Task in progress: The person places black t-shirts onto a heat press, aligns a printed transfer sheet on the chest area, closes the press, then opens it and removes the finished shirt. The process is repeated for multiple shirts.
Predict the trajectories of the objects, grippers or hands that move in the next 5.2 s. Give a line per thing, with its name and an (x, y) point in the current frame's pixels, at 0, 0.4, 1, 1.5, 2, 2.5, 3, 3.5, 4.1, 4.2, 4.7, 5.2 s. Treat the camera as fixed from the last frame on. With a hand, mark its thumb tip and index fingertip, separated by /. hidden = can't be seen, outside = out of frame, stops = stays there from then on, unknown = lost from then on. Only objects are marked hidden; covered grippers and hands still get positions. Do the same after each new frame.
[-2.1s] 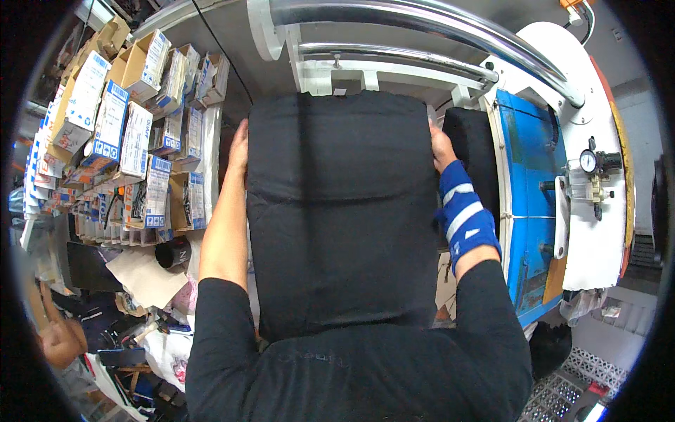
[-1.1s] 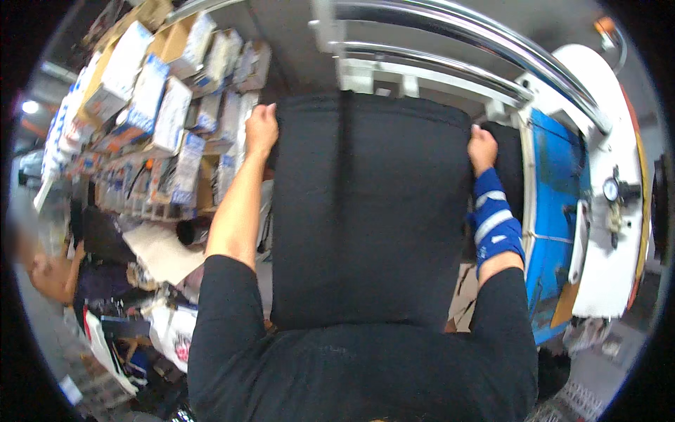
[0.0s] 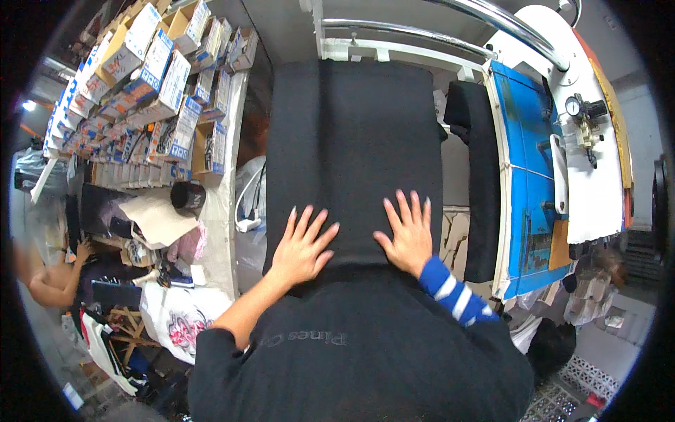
black t-shirt: (354, 171) (354, 180) (355, 182) (351, 181) (355, 189) (358, 189) (354, 178) (351, 167) stops
left hand: (331, 253)/(337, 225) (269, 239)/(265, 227) (262, 245)/(267, 238) (262, 250)/(268, 244) (250, 252)/(256, 244) (250, 250)/(258, 240) (274, 253)/(284, 251) (243, 126)/(254, 127) (263, 92)/(260, 98) (265, 91)/(261, 96) (267, 90)/(262, 93) (333, 88)/(330, 77)
right hand: (376, 234)/(387, 201) (444, 230)/(435, 228) (448, 240)/(442, 233) (449, 241)/(442, 237) (451, 243)/(444, 239) (451, 245)/(443, 244) (428, 251)/(418, 249) (448, 120)/(448, 119) (443, 101)/(443, 107) (446, 102)/(446, 108) (444, 103)/(444, 109) (362, 92)/(366, 78)

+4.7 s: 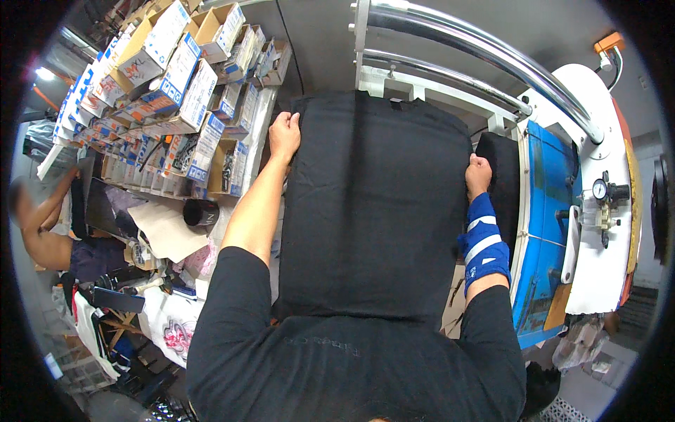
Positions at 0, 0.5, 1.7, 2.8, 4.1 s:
black t-shirt: (373, 207) (374, 210) (373, 230) (372, 223) (372, 214)
left hand: (297, 113)/(291, 115) (367, 126)/(365, 112) (274, 278)/(278, 271) (273, 279)/(277, 275) (264, 287)/(261, 278)
right hand: (472, 153)/(471, 158) (396, 134)/(401, 120) (458, 293)/(453, 290) (454, 287)/(449, 286) (394, 291)/(394, 285)

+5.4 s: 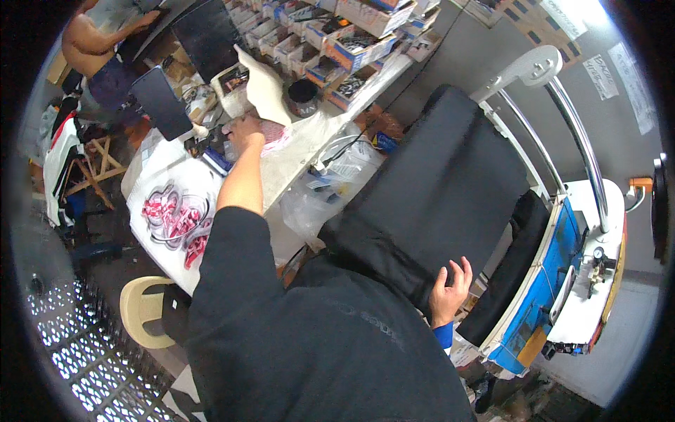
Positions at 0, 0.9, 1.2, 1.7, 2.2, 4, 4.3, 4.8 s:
small pink printed transfer sheet: hidden (447, 242) (448, 246) (462, 237) (489, 178) stops
left hand: (253, 123)/(250, 119) (455, 209)/(465, 201) (479, 139)/(485, 135) (500, 159)/(502, 161) (475, 184)/(483, 172) unknown
right hand: (444, 271)/(451, 264) (454, 253)/(453, 251) (458, 256)/(458, 255) (473, 246)/(472, 247) (497, 187)/(500, 187) (485, 199)/(498, 194) stops

